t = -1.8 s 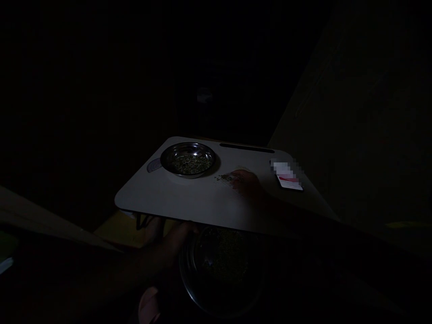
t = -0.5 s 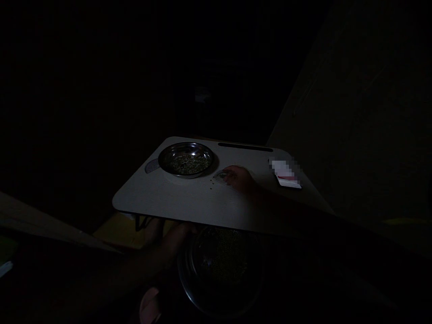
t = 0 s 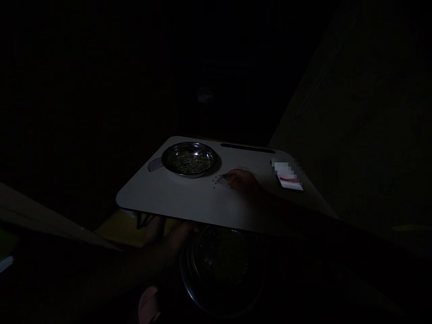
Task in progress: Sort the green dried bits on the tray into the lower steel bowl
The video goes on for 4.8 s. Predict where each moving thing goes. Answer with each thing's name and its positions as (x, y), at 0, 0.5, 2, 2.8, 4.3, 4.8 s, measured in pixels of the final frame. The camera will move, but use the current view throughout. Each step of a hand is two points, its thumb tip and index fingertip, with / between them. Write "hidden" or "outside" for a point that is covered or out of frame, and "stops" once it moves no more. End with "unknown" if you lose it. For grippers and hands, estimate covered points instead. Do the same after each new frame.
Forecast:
clear plastic scraper: (222, 180) (223, 182) (225, 175) (215, 177) (214, 187) (208, 207)
large steel bowl: (223, 267) (222, 268) (221, 266) (213, 265) hidden (211, 261)
left hand: (199, 231)/(201, 225) (197, 230)/(199, 222) (197, 231)/(200, 225) (189, 228)/(190, 224) unknown
right hand: (232, 180)/(226, 176) (230, 183)/(224, 177) (230, 176)/(226, 171) (221, 177)/(215, 171) (219, 188)/(214, 182) (210, 200)/(205, 198)

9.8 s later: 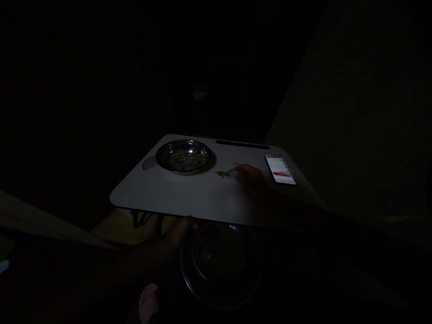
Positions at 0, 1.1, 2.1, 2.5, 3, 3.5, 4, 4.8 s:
clear plastic scraper: (232, 173) (229, 175) (227, 180) (230, 177) (226, 188) (238, 180) (238, 168) (236, 176)
right hand: (240, 174)/(235, 169) (237, 174)/(232, 170) (235, 179)/(229, 175) (237, 177)/(232, 173) (231, 185)/(226, 178) (244, 180)/(240, 173) (244, 168)/(238, 162) (241, 174)/(237, 169)

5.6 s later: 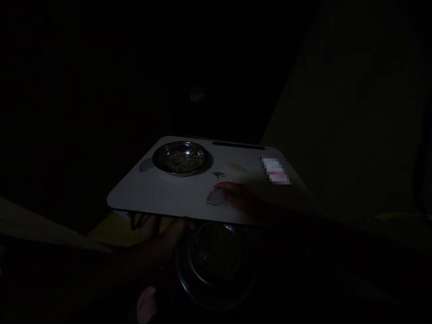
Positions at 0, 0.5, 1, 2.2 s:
clear plastic scraper: (216, 197) (226, 184) (233, 174) (229, 176)
right hand: (223, 194)/(215, 188) (231, 185)/(226, 180) (241, 172)/(237, 168) (236, 174)/(230, 168)

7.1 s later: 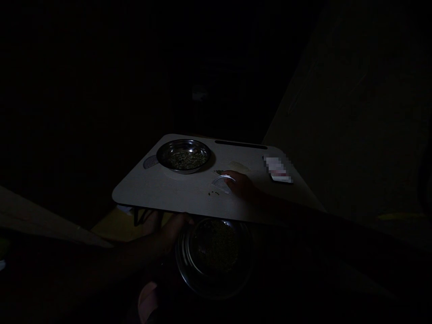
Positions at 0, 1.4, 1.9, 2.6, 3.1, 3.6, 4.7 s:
clear plastic scraper: (221, 184) (232, 172) (228, 173) (224, 171) stops
right hand: (227, 179)/(221, 174) (240, 170)/(235, 165) (236, 171)/(230, 166) (232, 170)/(227, 165) (232, 169)/(226, 164) (232, 169)/(227, 163) (230, 167)/(223, 162)

